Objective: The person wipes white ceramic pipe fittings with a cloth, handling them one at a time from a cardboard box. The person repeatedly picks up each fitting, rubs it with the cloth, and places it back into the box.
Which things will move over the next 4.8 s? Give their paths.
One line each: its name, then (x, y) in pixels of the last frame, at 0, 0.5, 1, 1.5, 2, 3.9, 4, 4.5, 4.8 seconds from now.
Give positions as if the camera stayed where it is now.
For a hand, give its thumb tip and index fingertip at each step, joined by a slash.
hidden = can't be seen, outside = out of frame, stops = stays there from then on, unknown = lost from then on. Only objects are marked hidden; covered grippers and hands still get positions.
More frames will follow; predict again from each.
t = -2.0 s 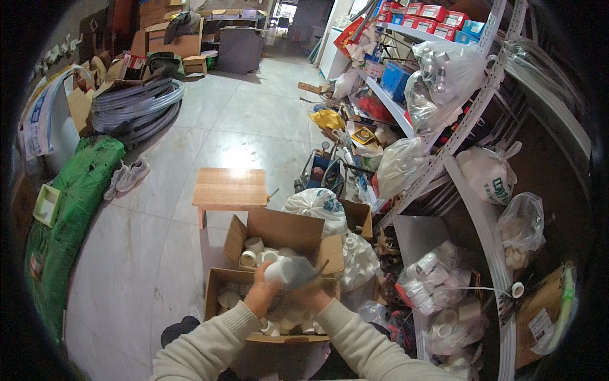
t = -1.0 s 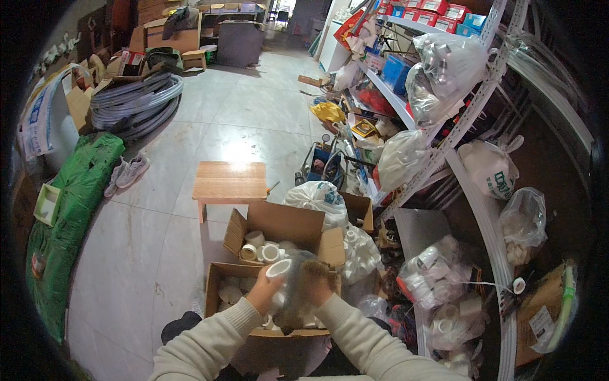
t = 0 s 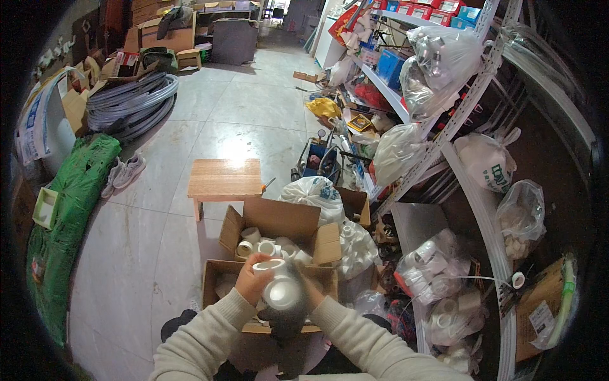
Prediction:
gray and yellow cloth: (288, 307) (290, 300) (303, 273) (286, 291) (299, 277) (306, 295) (312, 290) (298, 274) (298, 278)
white elbow pipe fitting: (276, 280) (259, 267) (277, 281) (271, 276) (271, 283) (291, 275) (295, 272) (278, 266) (285, 267)
left hand: (273, 270)/(269, 257) (271, 267)/(247, 247) (277, 269)/(263, 255) (278, 270)/(264, 253) (273, 282)/(268, 263) (290, 269)/(299, 276) (285, 268)/(287, 260) (265, 250)/(289, 255) (268, 255)/(286, 257)
right hand: (283, 276)/(274, 272) (277, 289)/(271, 286) (282, 287)/(283, 273) (283, 286)/(280, 275) (286, 287)/(283, 278) (310, 262)/(301, 255) (318, 257)/(307, 254) (270, 295)/(273, 267) (281, 279)/(282, 259)

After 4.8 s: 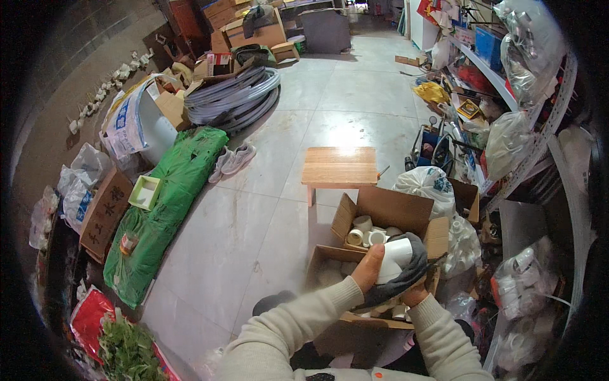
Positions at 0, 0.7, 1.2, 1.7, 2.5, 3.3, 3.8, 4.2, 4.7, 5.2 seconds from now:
gray and yellow cloth: (403, 272) (414, 263) (443, 250) (450, 249) (426, 252) (389, 299) (401, 279) (403, 308) (413, 263) (409, 277)
white elbow pipe fitting: (393, 260) (383, 255) (346, 222) (363, 227) stops
white elbow pipe fitting: hidden hidden hidden hidden (375, 262) (392, 276) (394, 268) (405, 269) (393, 250) (399, 277)
left hand: (380, 246)/(396, 250) (377, 239)/(401, 241) (342, 211)/(349, 219) (354, 242)/(348, 247) (370, 262)/(369, 263) (378, 280)/(381, 273) (380, 283)/(395, 280) (392, 270)/(400, 268) (385, 234)/(396, 233) (396, 297)/(407, 257)
right hand: (387, 272)/(392, 251) (389, 264)/(403, 243) (449, 234)/(443, 229) (455, 241)/(447, 237) (408, 273)/(408, 267) (375, 284)/(374, 273) (411, 265)/(402, 263) (400, 268)/(391, 265) (399, 263)/(404, 252) (404, 254)/(396, 255)

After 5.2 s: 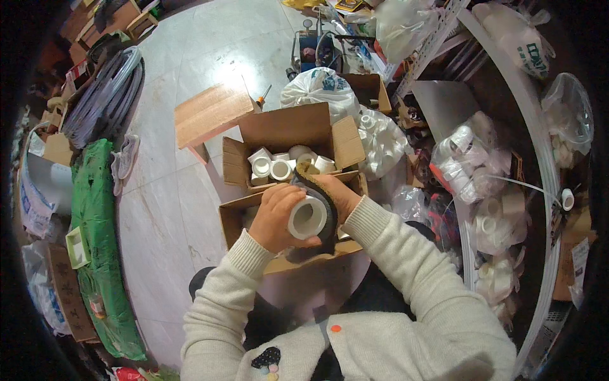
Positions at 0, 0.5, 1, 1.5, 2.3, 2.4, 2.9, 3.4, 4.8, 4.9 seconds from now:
gray and yellow cloth: (321, 208) (298, 192) (303, 177) (302, 199) (309, 185) (309, 192) (291, 189) (307, 174) (301, 184) (304, 178)
white elbow pipe fitting: (306, 216) (269, 187) (273, 187) (279, 178) (291, 183) (290, 183) (269, 179) (284, 185) stops
left hand: (316, 238)/(302, 190) (243, 177)/(263, 168) (245, 171)/(276, 169) (276, 198)/(265, 171) (278, 182)/(291, 178) (283, 185)/(292, 178) (264, 175)/(297, 175) (275, 179)/(295, 175) (305, 206)/(295, 186) (306, 204)/(289, 179)
right hand: (302, 185)/(294, 189) (286, 214)/(289, 188) (299, 196)/(292, 173) (310, 169)/(298, 165) (306, 173)/(306, 160) (315, 161)/(307, 159) (281, 212)/(288, 164) (296, 185)/(302, 156) (310, 187)/(305, 175) (309, 176)/(305, 169)

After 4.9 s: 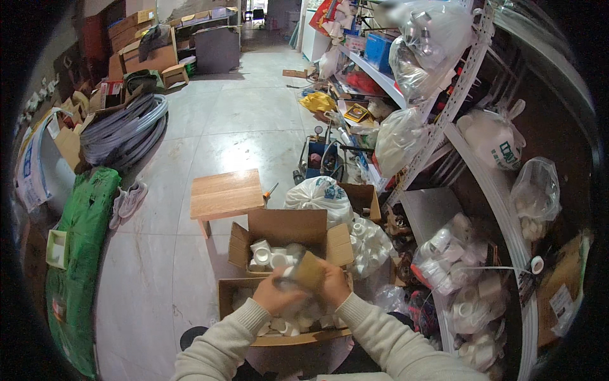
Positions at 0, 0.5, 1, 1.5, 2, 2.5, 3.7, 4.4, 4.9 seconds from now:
gray and yellow cloth: (303, 271) (305, 327) (308, 278) (311, 303) (313, 275) (318, 276) (345, 256) (369, 259) (368, 264)
white elbow pipe fitting: (285, 277) (299, 277) (291, 278) (282, 257) (293, 276) (285, 282) (251, 259) (264, 250) (298, 247)
left hand: (302, 291)/(290, 270) (300, 293)/(290, 262) (302, 284)/(291, 268) (284, 267)/(266, 247) (300, 284)/(286, 266) (275, 262)/(296, 269) (251, 250)/(254, 256) (279, 273)/(275, 279) (290, 305)/(280, 305)
right hand: (307, 270)/(304, 264) (303, 280)/(301, 275) (310, 272)/(306, 266) (308, 288)/(300, 280) (296, 275)/(301, 265) (293, 281)/(294, 263) (345, 241)/(339, 243) (370, 253)/(364, 253) (381, 263)/(375, 263)

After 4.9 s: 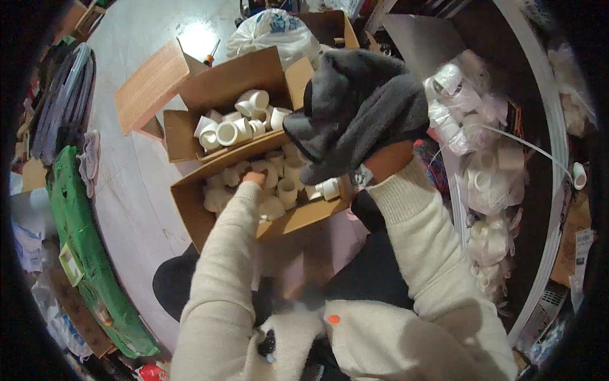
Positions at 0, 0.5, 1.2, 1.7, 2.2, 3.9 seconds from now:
gray and yellow cloth: (357, 111) (343, 114) (288, 185) (263, 145) (292, 173) (259, 187)
white elbow pipe fitting: (265, 174) (270, 140) (266, 173) (239, 157) (254, 163) (224, 175)
left hand: (280, 170)/(271, 171) (262, 155)/(263, 148) (257, 200)/(260, 187) (246, 188)/(246, 170) (245, 194)/(249, 185) (203, 163)/(219, 160)
right hand: (377, 109)/(368, 109) (330, 105)/(340, 87) (289, 115)/(263, 129) (251, 162)/(241, 143) (267, 146)/(258, 137) (238, 190)/(222, 157)

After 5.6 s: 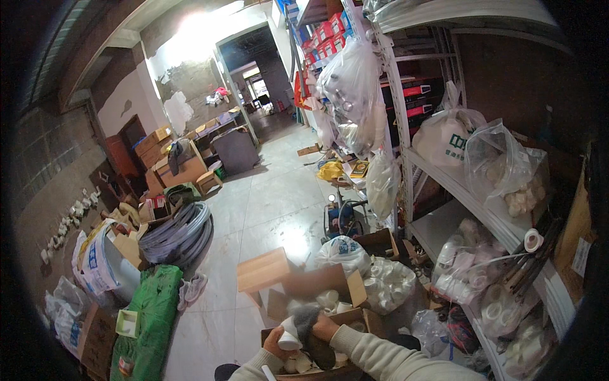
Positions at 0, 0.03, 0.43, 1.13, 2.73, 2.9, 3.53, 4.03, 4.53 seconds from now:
gray and yellow cloth: (312, 331) (312, 332) (330, 360) (316, 320) (322, 310) (325, 310) (318, 316) (310, 314) (310, 324)
white elbow pipe fitting: (289, 334) (290, 335) (297, 337) (296, 337) (295, 314) (300, 316) (290, 318) stops
left hand: (280, 329)/(291, 326) (280, 329)/(292, 327) (298, 341)/(286, 326) (294, 334)/(292, 326) (287, 307)/(300, 307) (290, 311)/(302, 311) (293, 319)/(299, 312) (278, 307)/(289, 306) (292, 318)/(292, 309)
right hand: (300, 325)/(295, 320) (301, 326)/(295, 321) (304, 338)/(302, 337) (311, 328)/(305, 322) (310, 313)/(313, 305) (311, 313)/(313, 306) (303, 319)/(304, 311) (294, 318)/(300, 300) (302, 312)/(302, 312)

